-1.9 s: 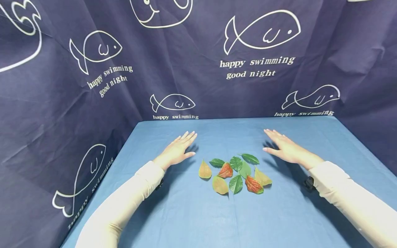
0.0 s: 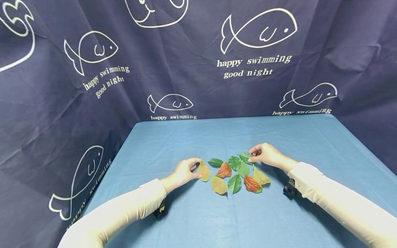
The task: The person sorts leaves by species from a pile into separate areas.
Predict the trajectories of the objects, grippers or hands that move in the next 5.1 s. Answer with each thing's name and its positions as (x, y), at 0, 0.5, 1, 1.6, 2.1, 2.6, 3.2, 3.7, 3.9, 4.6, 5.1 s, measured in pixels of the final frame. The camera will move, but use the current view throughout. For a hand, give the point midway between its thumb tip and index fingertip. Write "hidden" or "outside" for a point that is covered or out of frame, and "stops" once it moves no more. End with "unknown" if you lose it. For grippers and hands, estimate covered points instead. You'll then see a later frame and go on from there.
dark green serrated leaf: (246, 158) (247, 158) (247, 156) (254, 146) (261, 136) (269, 128) (272, 127) (274, 126) (274, 126) (277, 127) (278, 130)
right hand: (253, 158) (254, 158) (254, 156) (261, 147) (266, 138) (275, 129) (277, 129) (279, 128) (280, 128) (283, 130) (285, 132)

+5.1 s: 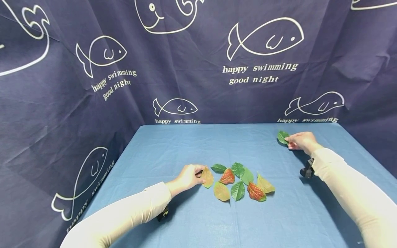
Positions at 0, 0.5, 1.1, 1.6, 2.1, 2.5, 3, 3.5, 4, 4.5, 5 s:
right hand: (290, 139) (292, 141) (295, 142) (299, 142) (297, 140) (290, 139) (281, 138) (270, 142) (262, 146) (260, 149) (257, 155)

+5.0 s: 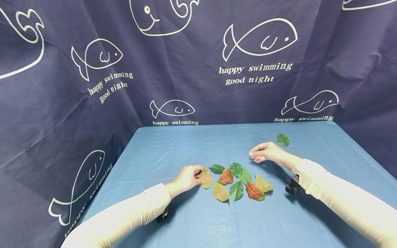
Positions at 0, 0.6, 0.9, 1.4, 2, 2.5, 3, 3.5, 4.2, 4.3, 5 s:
pale green leaf: (246, 176) (246, 176) (246, 176) (245, 177) (245, 178) (244, 179) (243, 178) (241, 173) (241, 168) (242, 167) (245, 162)
right hand: (254, 154) (249, 162) (248, 166) (248, 171) (248, 172) (249, 173) (250, 171) (248, 166) (249, 162) (249, 161) (252, 156)

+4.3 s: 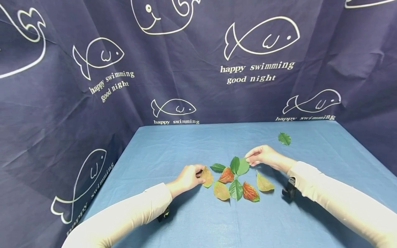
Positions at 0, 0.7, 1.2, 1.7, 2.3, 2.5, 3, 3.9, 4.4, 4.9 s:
pale green leaf: (243, 166) (246, 162) (248, 159) (249, 157) (252, 153) (254, 152) (260, 146) (271, 135) stops
right hand: (250, 160) (254, 155) (256, 152) (258, 151) (261, 148) (263, 146) (270, 141) (283, 132) stops

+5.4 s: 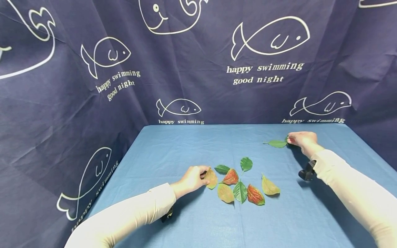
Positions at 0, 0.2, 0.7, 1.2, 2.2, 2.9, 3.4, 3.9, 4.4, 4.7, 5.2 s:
right hand: (293, 135) (294, 135) (293, 135) (293, 134) (277, 135) (269, 141) (261, 145) (255, 152) (251, 156) (250, 161) (251, 164)

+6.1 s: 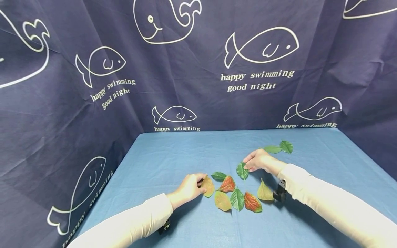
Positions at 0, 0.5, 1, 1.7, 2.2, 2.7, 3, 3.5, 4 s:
dark green serrated leaf: (243, 171) (243, 163) (245, 157) (252, 147) (256, 143) (256, 143) stops
right hand: (248, 166) (251, 160) (253, 155) (260, 146) (263, 141) (263, 140) (264, 143) (265, 143) (276, 134)

